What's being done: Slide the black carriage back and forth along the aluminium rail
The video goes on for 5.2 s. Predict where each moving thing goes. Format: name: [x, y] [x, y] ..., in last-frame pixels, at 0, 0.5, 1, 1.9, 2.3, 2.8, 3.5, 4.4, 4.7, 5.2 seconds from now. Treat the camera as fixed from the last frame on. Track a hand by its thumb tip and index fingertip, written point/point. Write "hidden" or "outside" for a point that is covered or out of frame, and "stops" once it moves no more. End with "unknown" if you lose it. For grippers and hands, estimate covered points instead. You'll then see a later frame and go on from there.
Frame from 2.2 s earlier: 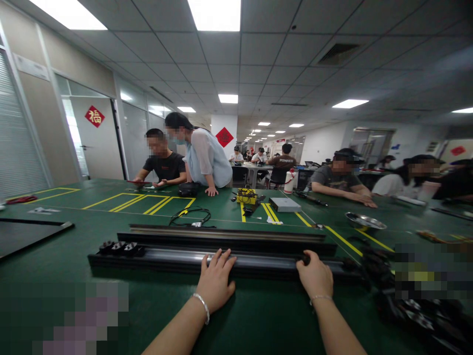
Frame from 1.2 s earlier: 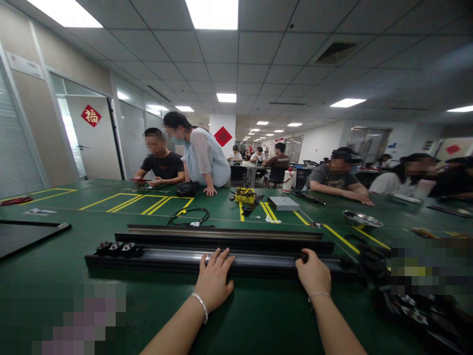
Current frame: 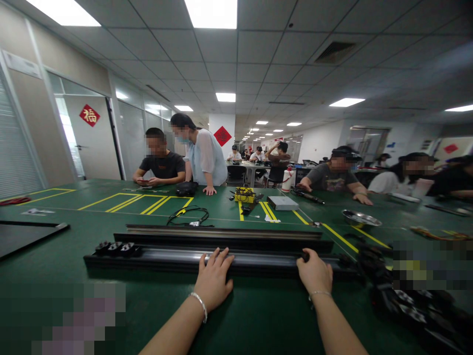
black carriage: [307, 257] [308, 257] [308, 258] [310, 258] [312, 258] [312, 257] [313, 257] [318, 259] stops
right hand: [303, 259]/[304, 251] [304, 259]/[305, 252] [305, 259]/[306, 252] [307, 259]/[307, 251] [310, 258]/[309, 251] [311, 258]/[311, 252] [313, 259]/[313, 251] [316, 259]/[316, 252] stops

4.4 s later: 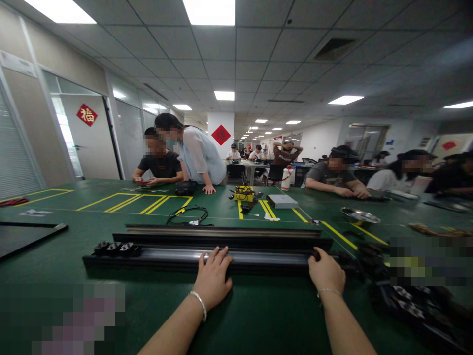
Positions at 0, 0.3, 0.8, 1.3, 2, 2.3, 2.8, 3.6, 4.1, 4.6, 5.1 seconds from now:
black carriage: [317, 256] [317, 255] [320, 256] [322, 257] [324, 257] [326, 257] [327, 258] [331, 261] [333, 261] stops
right hand: [315, 257]/[315, 249] [316, 257]/[316, 249] [317, 256]/[318, 250] [320, 256]/[321, 249] [321, 257]/[322, 249] [321, 256]/[328, 250] [323, 262]/[316, 256] [329, 272]/[317, 255] [333, 270]/[321, 256] [333, 271]/[322, 255] [335, 268]/[325, 255]

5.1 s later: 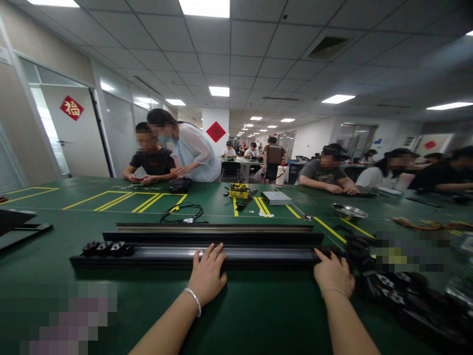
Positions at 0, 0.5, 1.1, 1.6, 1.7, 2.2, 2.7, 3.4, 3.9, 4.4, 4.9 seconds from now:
black carriage: [327, 254] [329, 254] [334, 256] [335, 255] [335, 256] [337, 256] [339, 258] [340, 256] [344, 257] [342, 257] [335, 255]
right hand: [326, 261]/[316, 249] [326, 261]/[319, 249] [330, 263]/[325, 249] [330, 265]/[326, 250] [330, 265]/[326, 250] [329, 263]/[328, 250] [331, 261]/[331, 250] [334, 260]/[332, 249] [336, 260]/[342, 251] [333, 263]/[332, 250] [268, 247]/[266, 237]

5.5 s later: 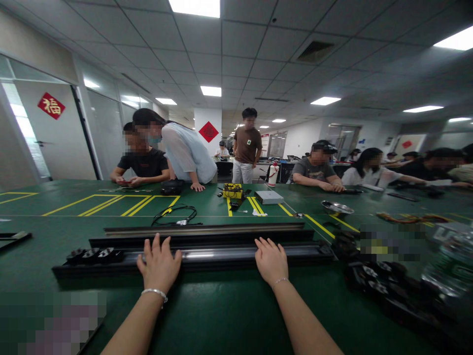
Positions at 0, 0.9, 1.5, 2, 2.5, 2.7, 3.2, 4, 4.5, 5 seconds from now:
black carriage: [109, 255] [107, 254] [105, 254] [109, 254] [111, 254] [112, 255] [115, 254] [122, 254] stops
left hand: [177, 250]/[168, 240] [141, 243]/[120, 242] [139, 246]/[116, 247] [139, 246]/[119, 246] [138, 247]/[120, 246] [139, 247]/[120, 246] [138, 249]/[123, 248] [139, 250]/[129, 247] [133, 250]/[131, 246] [132, 252]/[118, 246]

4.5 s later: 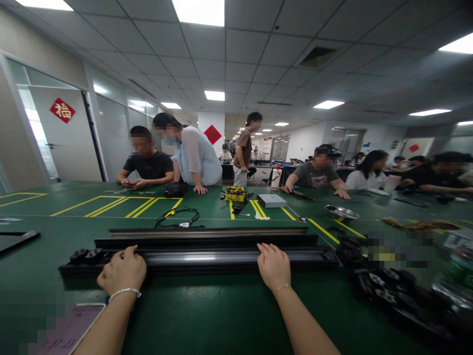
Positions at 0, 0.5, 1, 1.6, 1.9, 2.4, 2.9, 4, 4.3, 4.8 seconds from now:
black carriage: [128, 254] [130, 255] [135, 254] [137, 255] [139, 255] [143, 255] [144, 255] [146, 255] stops
left hand: [137, 251]/[135, 247] [136, 254]/[123, 247] [142, 254]/[133, 251] [144, 254]/[136, 252] [146, 255]/[138, 253] [148, 254]/[140, 253] [150, 254]/[143, 252] [152, 254]/[144, 253] stops
right hand: [264, 254]/[258, 245] [249, 254]/[253, 244] [234, 255]/[235, 246] stops

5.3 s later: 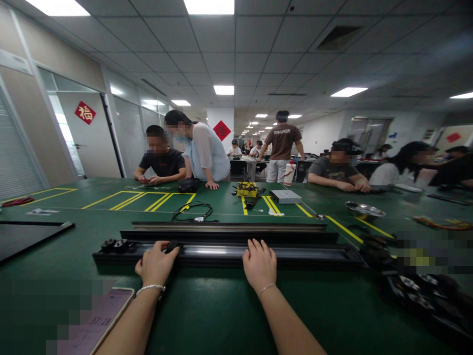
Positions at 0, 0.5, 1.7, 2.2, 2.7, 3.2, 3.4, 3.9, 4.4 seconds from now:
black carriage: [170, 248] [171, 247] [173, 247] [175, 247] [176, 247] [176, 247] [179, 247] stops
left hand: [176, 246]/[169, 246] [177, 246]/[170, 245] [179, 247]/[173, 245] [179, 247]/[174, 246] [180, 247]/[175, 246] [181, 247]/[176, 246] [184, 247]/[179, 247] stops

